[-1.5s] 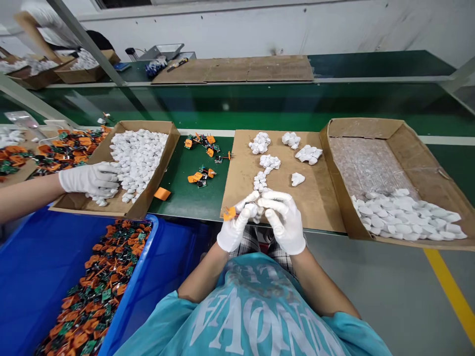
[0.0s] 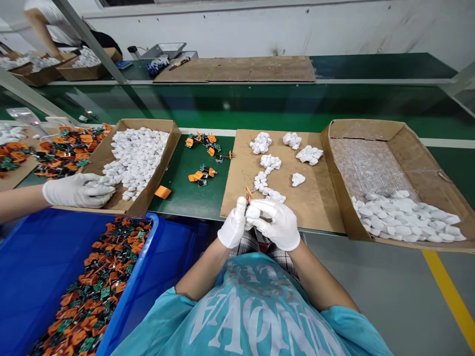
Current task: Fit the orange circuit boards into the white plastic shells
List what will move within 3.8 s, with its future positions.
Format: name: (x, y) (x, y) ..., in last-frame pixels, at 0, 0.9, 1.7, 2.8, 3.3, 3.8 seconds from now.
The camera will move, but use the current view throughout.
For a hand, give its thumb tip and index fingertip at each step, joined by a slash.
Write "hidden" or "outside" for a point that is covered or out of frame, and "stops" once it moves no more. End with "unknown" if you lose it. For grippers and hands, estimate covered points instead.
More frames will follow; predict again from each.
orange circuit board: (249, 195) (250, 199) (243, 204) (233, 209) (240, 201) (253, 194)
white plastic shell: (252, 213) (257, 220) (260, 223) (254, 210) (254, 215) (258, 214)
left hand: (245, 196)/(246, 221) (252, 204)/(258, 221) (261, 211)/(255, 226) (260, 208)/(264, 193) (261, 206)/(250, 220) (255, 206)/(257, 227)
right hand: (249, 218)/(247, 205) (258, 205)/(255, 207) (268, 207)/(253, 205) (268, 213)/(256, 203) (252, 222)/(249, 204) (252, 216)/(258, 209)

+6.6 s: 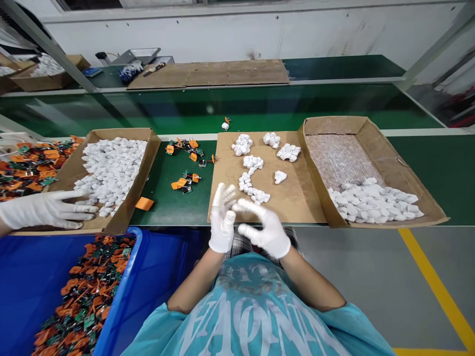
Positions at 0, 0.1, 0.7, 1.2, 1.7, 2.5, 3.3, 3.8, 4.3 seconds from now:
white plastic shell: hidden hidden hidden hidden hidden (267, 181) (261, 190) (272, 190) (294, 185)
left hand: (232, 212)/(224, 184) (233, 200)/(223, 181) (246, 193)/(251, 184) (241, 194)/(247, 186) (244, 194)/(249, 184) (257, 188)/(257, 174) (265, 188)/(259, 184) (270, 183)/(262, 181) (274, 174)/(282, 167)
right hand: (238, 224)/(237, 200) (251, 198)/(249, 185) (253, 194)/(252, 193) (271, 186)/(271, 182) (275, 192)/(273, 190) (269, 185)/(268, 177) (262, 193)/(264, 184) (275, 192)/(278, 185) (305, 175)/(293, 171)

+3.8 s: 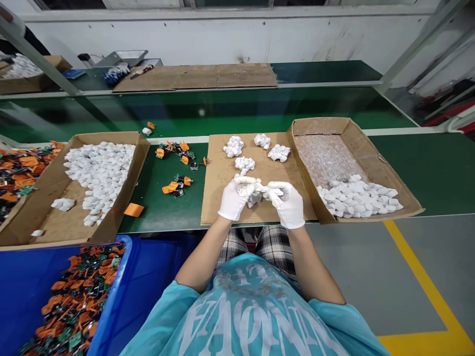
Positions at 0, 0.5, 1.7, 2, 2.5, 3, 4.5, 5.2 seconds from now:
orange circuit board: (185, 181) (185, 181) (185, 181) (204, 194) (214, 192) (231, 208) (220, 196) (227, 199)
white plastic shell: (263, 190) (285, 184) (270, 194) (271, 199) (245, 196) (239, 197) (234, 201) (237, 207)
left hand: (261, 184)/(253, 182) (266, 174)/(273, 168) (208, 192)/(213, 191) (202, 183)/(199, 178) (219, 184)/(218, 179) (228, 193)/(236, 190) (226, 197)/(236, 203) (228, 202)/(234, 214)
right hand: (267, 192)/(269, 185) (295, 174)/(284, 171) (274, 191)/(268, 187) (271, 195)/(266, 191) (245, 198)/(240, 190) (238, 200)/(229, 189) (232, 209)/(231, 194) (236, 204)/(232, 197)

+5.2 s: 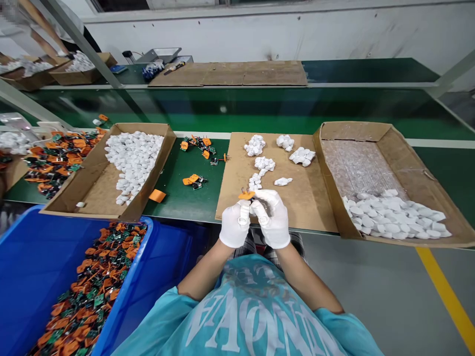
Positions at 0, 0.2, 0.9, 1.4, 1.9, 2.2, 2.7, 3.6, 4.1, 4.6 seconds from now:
orange circuit board: (246, 197) (243, 194) (252, 205) (242, 205) (242, 217) (237, 208) (240, 201) (240, 200) (236, 212) (237, 208)
white plastic shell: (254, 207) (251, 209) (256, 215) (252, 214) (254, 211) (250, 211) (250, 218) (250, 221) (249, 207) (250, 212)
left hand: (246, 200)/(249, 213) (248, 201)/(252, 210) (254, 208)/(258, 211) (255, 207)/(255, 214) (261, 208)/(254, 201) (257, 205)/(249, 208) (245, 206)/(250, 225) (250, 204)/(257, 221) (255, 205)/(257, 194) (257, 208)/(253, 217)
right hand: (254, 203)/(250, 196) (246, 215)/(245, 199) (250, 215)/(250, 205) (247, 217)/(245, 205) (254, 213)/(252, 201) (249, 217)/(246, 200) (243, 226)/(245, 211) (251, 213)/(244, 207) (259, 210)/(252, 202) (251, 216)/(245, 201)

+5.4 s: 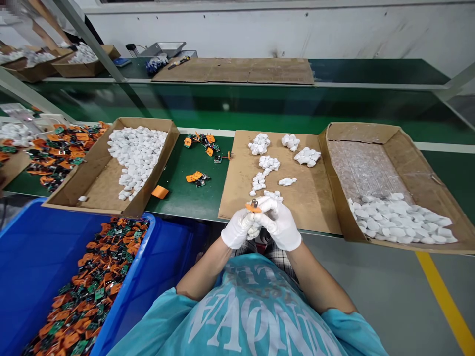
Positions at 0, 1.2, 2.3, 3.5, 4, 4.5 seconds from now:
orange circuit board: (253, 207) (234, 198) (226, 165) (242, 110) stops
white plastic shell: (255, 225) (248, 200) (236, 175) (244, 117) stops
left hand: (252, 210)/(252, 225) (252, 197)/(252, 210) (239, 169)/(244, 196) (244, 170)/(252, 179) stops
right hand: (254, 212)/(256, 214) (255, 209)/(253, 194) (244, 182)/(237, 174) (279, 168)/(274, 165) (283, 162)/(281, 161) (297, 182)/(290, 174)

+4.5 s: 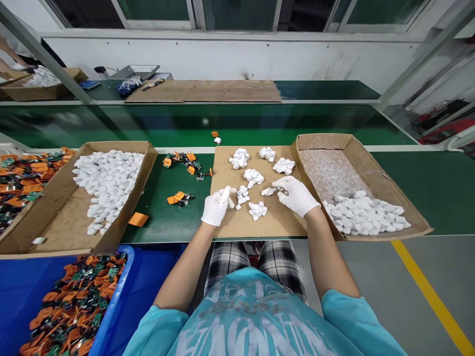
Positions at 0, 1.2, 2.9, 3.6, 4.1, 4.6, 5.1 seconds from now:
orange circuit board: (206, 174) (206, 174) (206, 174) (212, 175) (223, 193) (226, 193) (236, 220)
left hand: (229, 186)/(235, 193) (253, 207)/(249, 201) (266, 192)/(274, 187) (214, 178)/(215, 170) (214, 185)/(212, 181) (218, 191)/(217, 187) (236, 212)/(229, 205)
right hand: (278, 191)/(271, 184) (253, 210)/(248, 203) (279, 194)/(275, 187) (279, 196)/(274, 188) (282, 193)/(274, 186) (281, 193)/(280, 189) (254, 212)/(253, 200)

